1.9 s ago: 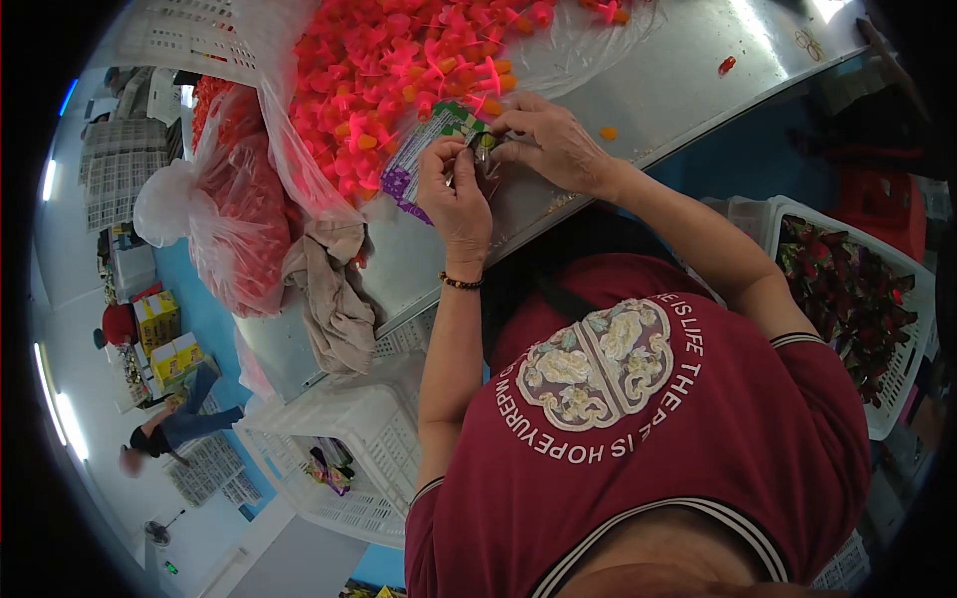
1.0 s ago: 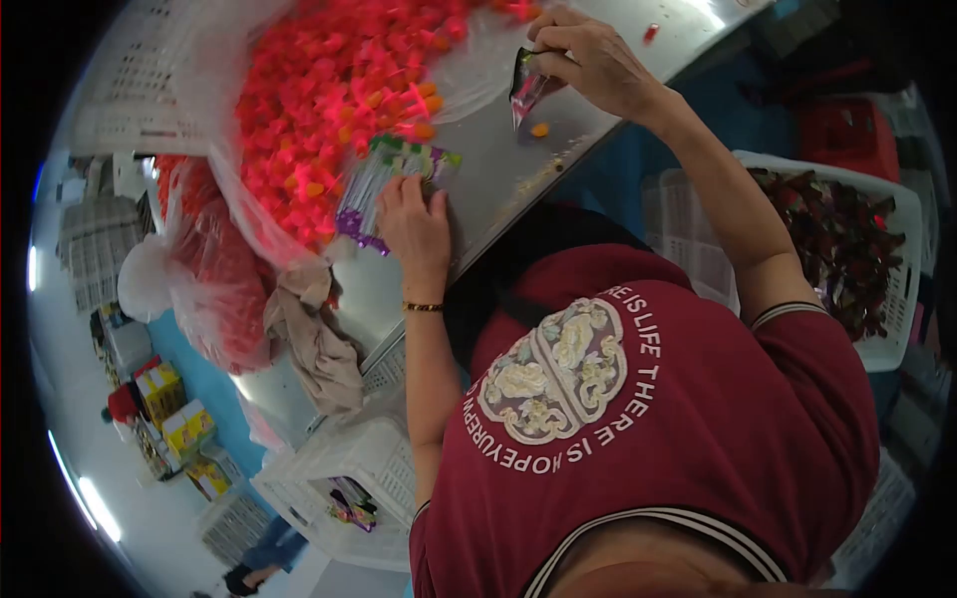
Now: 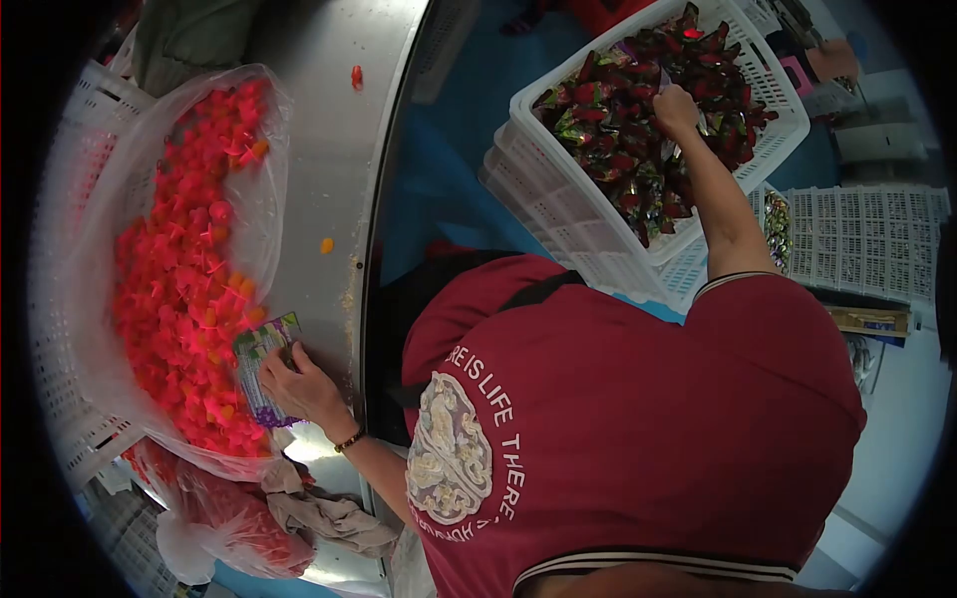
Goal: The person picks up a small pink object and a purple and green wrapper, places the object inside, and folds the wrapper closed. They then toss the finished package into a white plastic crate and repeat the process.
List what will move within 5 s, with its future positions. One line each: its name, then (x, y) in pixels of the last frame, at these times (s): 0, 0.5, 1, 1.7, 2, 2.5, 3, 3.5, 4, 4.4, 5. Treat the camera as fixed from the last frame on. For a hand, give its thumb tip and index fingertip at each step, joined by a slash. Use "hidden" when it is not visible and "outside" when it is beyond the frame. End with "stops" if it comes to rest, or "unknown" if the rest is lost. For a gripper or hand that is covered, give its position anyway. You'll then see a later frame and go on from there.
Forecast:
purple and green wrapper: (668, 132) (692, 132) stops
small pink and orange toy: hidden hidden hidden hidden (259, 304) (267, 298) (259, 314) (257, 325) (282, 325) (291, 323) hidden
left hand: (293, 347)/(277, 352) (285, 343)/(275, 350) (281, 342)/(273, 348) (277, 344)/(271, 348) (277, 344)/(271, 351) (277, 351)/(277, 356) (274, 358)/(271, 355) (274, 358)/(272, 360) (274, 355)/(272, 357) (276, 353)/(273, 355) (259, 354)/(257, 357)
right hand: (662, 94)/(664, 97) (304, 211)/(306, 206) (237, 294)/(231, 288) (263, 275)/(253, 272) (267, 287)/(257, 278) (287, 279)/(283, 269) (278, 299)/(279, 291) (268, 304)/(270, 300) (283, 301)/(284, 296) (290, 307)/(297, 300) (277, 342)/(276, 332)

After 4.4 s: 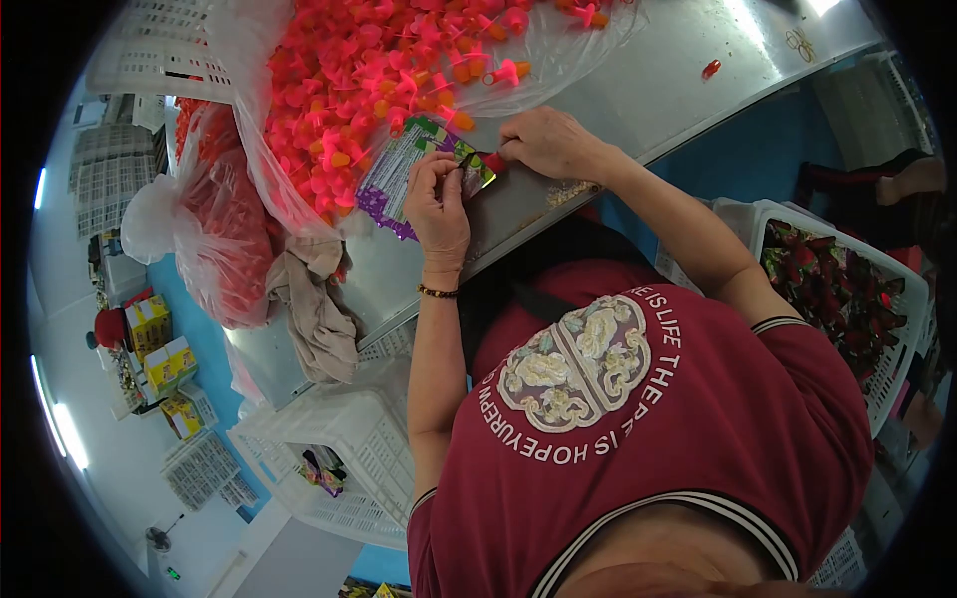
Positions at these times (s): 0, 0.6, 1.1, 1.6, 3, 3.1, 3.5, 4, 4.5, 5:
purple and green wrapper: (446, 178) (436, 168) (511, 159) (616, 133) hidden hidden hidden hidden hidden hidden
small pink and orange toy: (510, 70) (510, 70) (510, 70) (510, 70) (510, 70) (497, 74) (513, 111) (530, 112) (448, 153) (455, 146)
left hand: (457, 169)/(453, 167) (441, 153)/(437, 153) (489, 140)/(492, 136) (440, 154)/(442, 142) (459, 183)/(442, 164) (457, 181)/(441, 165) (450, 173)/(438, 161) (433, 170)/(428, 168) (425, 174)/(421, 172) (431, 175)/(426, 177)
right hand: (509, 151)/(515, 151) (477, 165)/(480, 155) (528, 139)/(531, 132) (630, 129)/(627, 116) (542, 89)/(535, 74) (505, 77)/(500, 64) (510, 103)/(509, 93) (550, 108)/(551, 106) (471, 155)/(478, 151) (476, 159)/(482, 154)

